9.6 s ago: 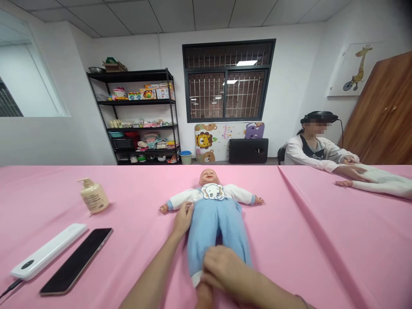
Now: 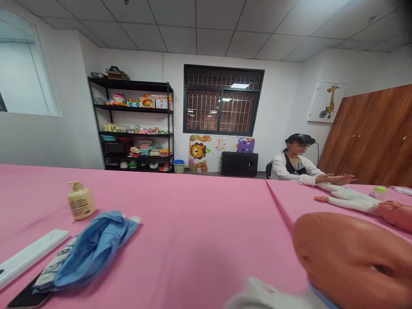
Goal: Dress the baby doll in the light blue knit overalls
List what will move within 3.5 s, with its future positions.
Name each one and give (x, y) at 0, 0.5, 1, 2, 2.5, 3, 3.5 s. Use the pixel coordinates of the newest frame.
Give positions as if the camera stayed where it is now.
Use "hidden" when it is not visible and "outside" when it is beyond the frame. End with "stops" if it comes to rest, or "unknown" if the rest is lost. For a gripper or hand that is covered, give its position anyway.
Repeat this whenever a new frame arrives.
baby doll in white top: hidden (214, 292) (210, 255) (208, 224) stops

